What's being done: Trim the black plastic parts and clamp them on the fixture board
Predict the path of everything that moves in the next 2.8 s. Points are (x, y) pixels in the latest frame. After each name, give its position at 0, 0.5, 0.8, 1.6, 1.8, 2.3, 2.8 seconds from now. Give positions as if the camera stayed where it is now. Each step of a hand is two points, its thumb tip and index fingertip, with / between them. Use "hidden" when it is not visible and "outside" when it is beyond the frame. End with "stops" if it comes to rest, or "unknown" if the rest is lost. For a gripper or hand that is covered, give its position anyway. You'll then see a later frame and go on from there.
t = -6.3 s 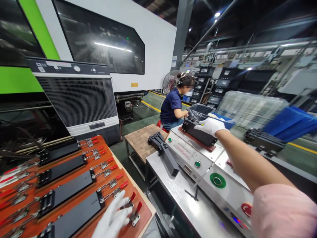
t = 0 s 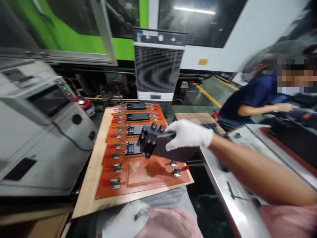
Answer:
black plastic housing: (241, 203) (151, 170) (149, 173) stops
thin metal trimming tool: hidden (140, 161) (139, 163) (179, 161) (183, 162) hidden hidden
left hand: (145, 209)/(150, 209) (107, 207)/(115, 203) (96, 203)/(110, 200) (160, 172)/(154, 159) (151, 175)/(149, 162) (109, 169)/(104, 163) (111, 167)/(105, 161)

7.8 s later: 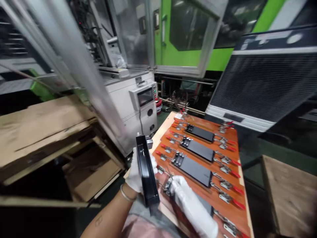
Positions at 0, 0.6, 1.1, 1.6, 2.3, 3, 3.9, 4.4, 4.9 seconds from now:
black plastic housing: (147, 172) (95, 205) (98, 207) (97, 207) (104, 222) (109, 210) (103, 200) (96, 197) (88, 183)
thin metal trimming tool: (167, 174) (137, 200) (106, 227) (107, 225) (118, 166) (108, 191) (104, 173) (101, 205) (110, 201)
left hand: (139, 147)/(148, 159) (84, 181)/(95, 185) (88, 180)/(99, 185) (87, 178)/(97, 183) (102, 189)/(109, 198) (99, 180)/(112, 182) (87, 181)/(100, 178) (80, 175)/(95, 177) (62, 179)/(76, 174)

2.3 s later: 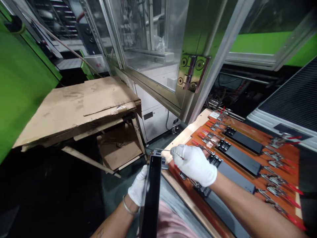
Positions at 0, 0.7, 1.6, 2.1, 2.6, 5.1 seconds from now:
black plastic housing: (152, 195) (156, 186) (150, 176) (144, 171) (136, 157) (153, 168)
thin metal trimming tool: (167, 151) (158, 170) (157, 153) (155, 181) (162, 180) (166, 161)
left hand: (147, 166)/(153, 176) (147, 157)/(156, 163) (138, 155)/(146, 156) (131, 148)/(142, 154) (117, 147)/(128, 147) (141, 147)/(150, 152)
right hand: (175, 152)/(178, 161) (165, 170)/(168, 178) (163, 158)/(160, 157) (169, 185)/(163, 189) (168, 185)/(162, 189) (163, 168)/(162, 163)

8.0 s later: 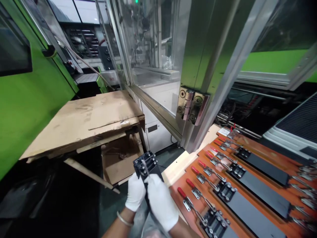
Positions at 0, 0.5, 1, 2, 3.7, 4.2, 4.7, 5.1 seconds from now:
black plastic housing: hidden hidden (151, 171) (151, 175) hidden hidden (155, 165) (153, 160)
thin metal trimming tool: (147, 169) (148, 167) (153, 168) (154, 167) hidden (150, 174) (161, 182) (163, 176)
right hand: (154, 177)/(147, 181) (154, 174)/(149, 178) (159, 175)/(152, 179) (160, 174)/(154, 179) unknown

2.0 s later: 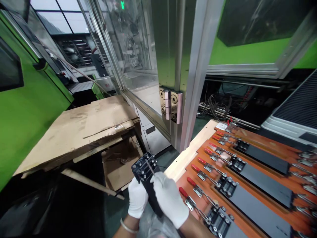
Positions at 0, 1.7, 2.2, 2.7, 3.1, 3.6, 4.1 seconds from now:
black plastic housing: (149, 177) hidden hidden (152, 167) (150, 162) (145, 158) (137, 151)
thin metal trimming tool: (151, 169) hidden (147, 177) (159, 184) (161, 177) (154, 174) (157, 171)

